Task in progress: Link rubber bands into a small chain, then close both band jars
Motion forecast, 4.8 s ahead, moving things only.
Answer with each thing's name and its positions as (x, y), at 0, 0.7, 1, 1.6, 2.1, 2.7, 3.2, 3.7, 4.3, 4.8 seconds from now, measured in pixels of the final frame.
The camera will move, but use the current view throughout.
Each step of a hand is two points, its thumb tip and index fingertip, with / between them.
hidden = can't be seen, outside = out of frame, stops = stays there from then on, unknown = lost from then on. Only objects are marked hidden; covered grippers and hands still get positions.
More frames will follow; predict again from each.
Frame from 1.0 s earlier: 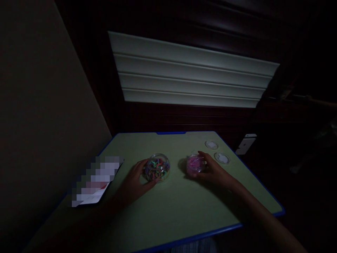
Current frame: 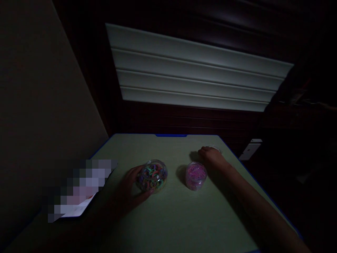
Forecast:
clear jar of multicolored rubber bands: (153, 176) (153, 176) (154, 176) (153, 176) (154, 175) (153, 176) (149, 179) stops
clear lid with pink sticker: (228, 167) (228, 167) (228, 167) (228, 167) (223, 165) (179, 158) (155, 170) (147, 173) stops
right hand: (202, 154)/(200, 156) (204, 166)/(198, 167) (204, 165)/(199, 165) (225, 169)/(226, 154) (223, 170)/(228, 161) (181, 171)/(175, 146) (160, 185)/(151, 162) (154, 184)/(144, 170) (154, 182)/(145, 171) (154, 184)/(146, 175)

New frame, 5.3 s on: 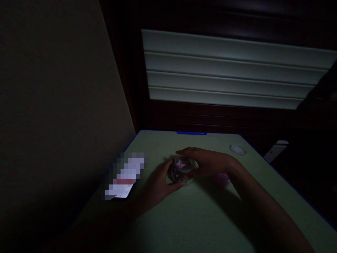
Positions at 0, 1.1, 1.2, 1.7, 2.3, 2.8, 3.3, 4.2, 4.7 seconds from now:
right hand: (189, 178)/(177, 153) (184, 175)/(181, 163) (181, 174)/(183, 162) (187, 159)/(191, 162) (193, 177)/(179, 152) (190, 173)/(181, 163) (185, 174)/(182, 157) (191, 172)/(179, 161) (189, 174)/(179, 158)

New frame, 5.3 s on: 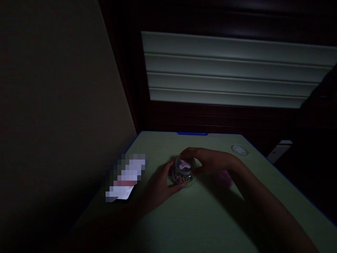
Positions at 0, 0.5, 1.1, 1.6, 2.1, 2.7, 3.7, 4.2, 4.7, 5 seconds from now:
right hand: (194, 174)/(180, 162) (188, 176)/(183, 158) (194, 174)/(179, 158) (191, 173)/(184, 167) (188, 176)/(181, 162) (193, 173)/(179, 167) (193, 181)/(178, 153) (189, 176)/(184, 165) (187, 178)/(183, 159) (193, 176)/(180, 154)

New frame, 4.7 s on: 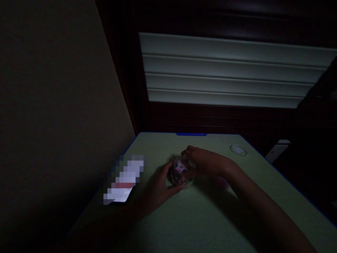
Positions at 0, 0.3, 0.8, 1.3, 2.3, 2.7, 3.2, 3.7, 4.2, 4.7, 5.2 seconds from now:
right hand: (185, 179)/(181, 160) (192, 177)/(178, 155) (189, 177)/(182, 168) (184, 180)/(179, 154) (182, 177)/(181, 160) (183, 182)/(177, 154) (188, 175)/(178, 165) (184, 176)/(179, 162) (181, 176)/(182, 162) (192, 177)/(178, 161) (188, 176)/(182, 165)

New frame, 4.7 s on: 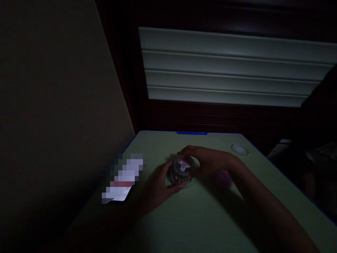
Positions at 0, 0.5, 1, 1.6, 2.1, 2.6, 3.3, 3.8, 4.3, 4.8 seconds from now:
clear lid with white label: (239, 149) (239, 149) (239, 149) (239, 149) (239, 149) (239, 149) (239, 148) (240, 149) (241, 151) (244, 156)
left hand: (182, 186)/(175, 162) (182, 185)/(175, 162) (181, 185)/(175, 162) (180, 185)/(175, 160) (178, 182)/(169, 157) (206, 193)/(206, 171) (224, 185)/(214, 161) (225, 184)/(215, 162) (225, 188)/(215, 163) (222, 189)/(212, 164)
right hand: (192, 177)/(178, 161) (187, 176)/(182, 165) (185, 176)/(181, 163) (185, 178)/(179, 158) (218, 149)/(214, 147) (264, 146)/(258, 144) (236, 151)/(248, 143) (237, 153)/(245, 142) (244, 160)/(241, 141) (248, 167)/(240, 145)

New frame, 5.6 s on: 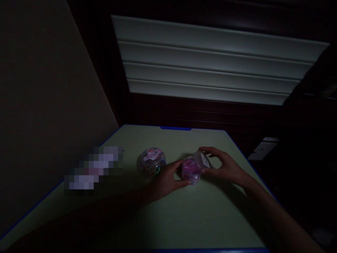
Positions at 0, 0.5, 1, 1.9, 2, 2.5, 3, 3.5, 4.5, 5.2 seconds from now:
clear lid with white label: (202, 160) (197, 167) stops
right hand: (204, 171)/(201, 149) (196, 179)/(191, 160) (193, 179)/(190, 160) (198, 180)/(191, 156) (199, 179)/(192, 155) (194, 179)/(193, 158) (198, 174)/(195, 159) (202, 181)/(196, 150) (196, 178)/(196, 152) (198, 181)/(191, 162)

